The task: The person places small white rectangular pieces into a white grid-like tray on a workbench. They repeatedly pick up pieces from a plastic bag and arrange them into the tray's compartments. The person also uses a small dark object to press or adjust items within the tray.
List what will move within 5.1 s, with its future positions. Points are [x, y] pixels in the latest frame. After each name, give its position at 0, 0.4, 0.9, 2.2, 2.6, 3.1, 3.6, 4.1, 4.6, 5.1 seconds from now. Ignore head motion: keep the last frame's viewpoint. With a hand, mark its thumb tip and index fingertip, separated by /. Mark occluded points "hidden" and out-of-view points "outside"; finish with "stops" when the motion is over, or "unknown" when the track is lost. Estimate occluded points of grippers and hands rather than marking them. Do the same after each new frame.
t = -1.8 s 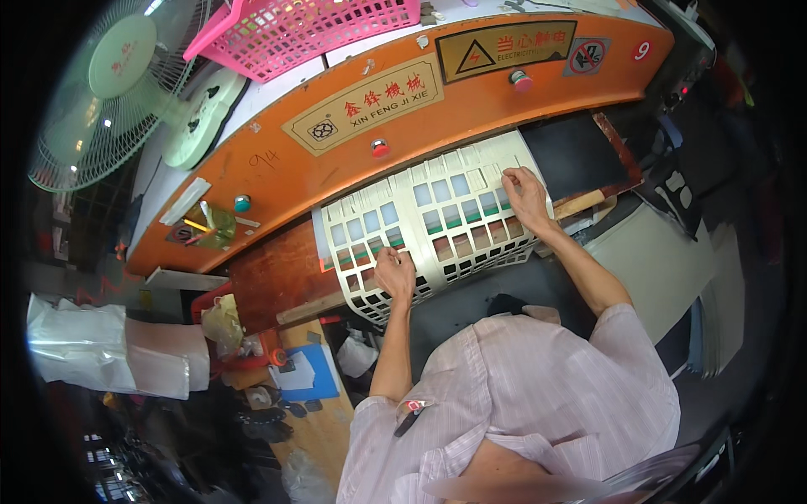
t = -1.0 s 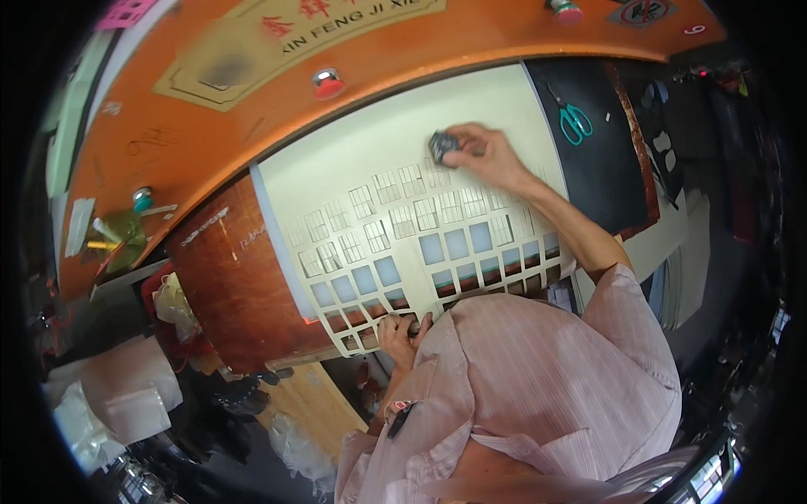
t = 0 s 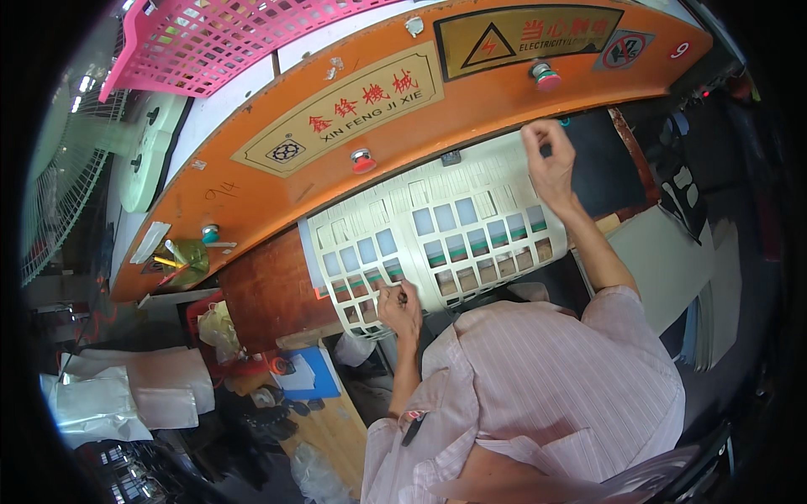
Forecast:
small dark rectangular cutting die: [450, 157] hidden hidden [464, 158] [466, 147] [466, 147] [466, 147] [466, 147] [465, 150] [484, 151]
left hand: [405, 283]/[405, 292] [395, 269]/[396, 278] [396, 265]/[396, 278] [408, 318]/[412, 330] [403, 300]/[407, 312] [395, 273]/[397, 288] [395, 268]/[396, 277] [404, 278]/[407, 290] [407, 311]/[412, 324] [405, 316]/[409, 330]
right hand: [521, 133]/[526, 128] [571, 171]/[572, 167] [561, 218]/[562, 215] [471, 184]/[467, 154] [489, 148]/[494, 131] [533, 113]/[534, 113] [561, 199]/[561, 198] [561, 190]/[565, 188] [466, 169]/[464, 150] [488, 178]/[481, 148]

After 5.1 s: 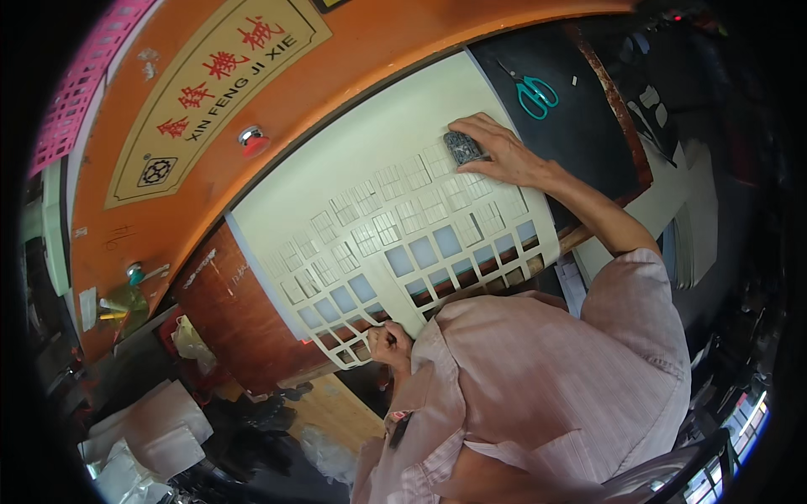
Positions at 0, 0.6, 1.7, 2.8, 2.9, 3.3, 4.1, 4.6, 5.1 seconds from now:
small dark rectangular cutting die: [463, 146] [488, 166] hidden [486, 108] [492, 131] [482, 129] hidden hidden [493, 108]
left hand: [386, 320]/[394, 330] [373, 293]/[376, 295] [365, 283]/[366, 287] [388, 322]/[394, 333] [388, 323]/[395, 334] [384, 315]/[391, 326] [367, 286]/[370, 292] [363, 283]/[364, 282] [378, 281]/[379, 283]
right hand: [464, 173]/[453, 127] [559, 135]/[556, 126] [532, 167]/[540, 143] [483, 134]/[473, 96] [489, 148]/[476, 110] [486, 149]/[474, 113] [587, 175]/[586, 159] [554, 194]/[553, 184] [554, 189]/[552, 180]

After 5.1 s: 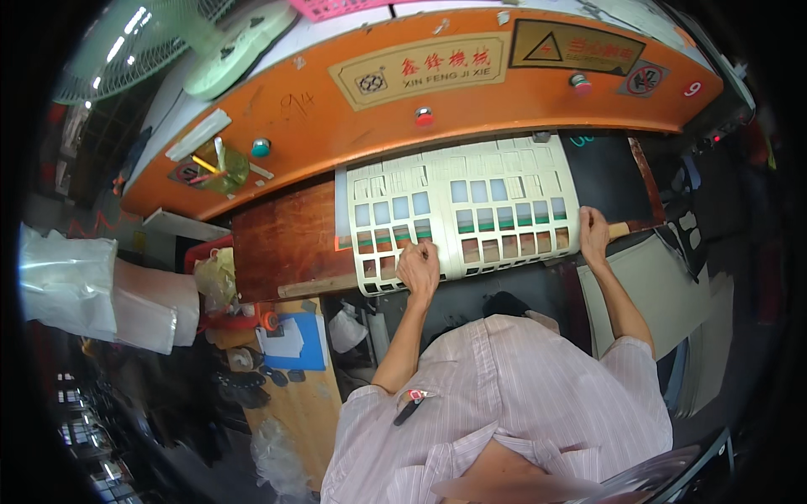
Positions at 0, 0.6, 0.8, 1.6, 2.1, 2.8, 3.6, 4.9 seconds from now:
small dark rectangular cutting die: [541, 137] [536, 167] [515, 139] [355, 188] [352, 181] hidden hidden [595, 204]
left hand: [429, 242]/[427, 253] [432, 296]/[428, 311] [434, 297]/[430, 312] [440, 293]/[438, 306] [433, 289]/[432, 302] [425, 270]/[423, 281] [428, 273]/[428, 284] [419, 312]/[419, 326]
right hand: [584, 205]/[584, 207] [539, 184]/[533, 154] [509, 154]/[510, 132] [359, 203]/[351, 180] [435, 174]/[435, 163] [595, 152]/[592, 151] [453, 214]/[453, 207] [581, 207]/[601, 199]

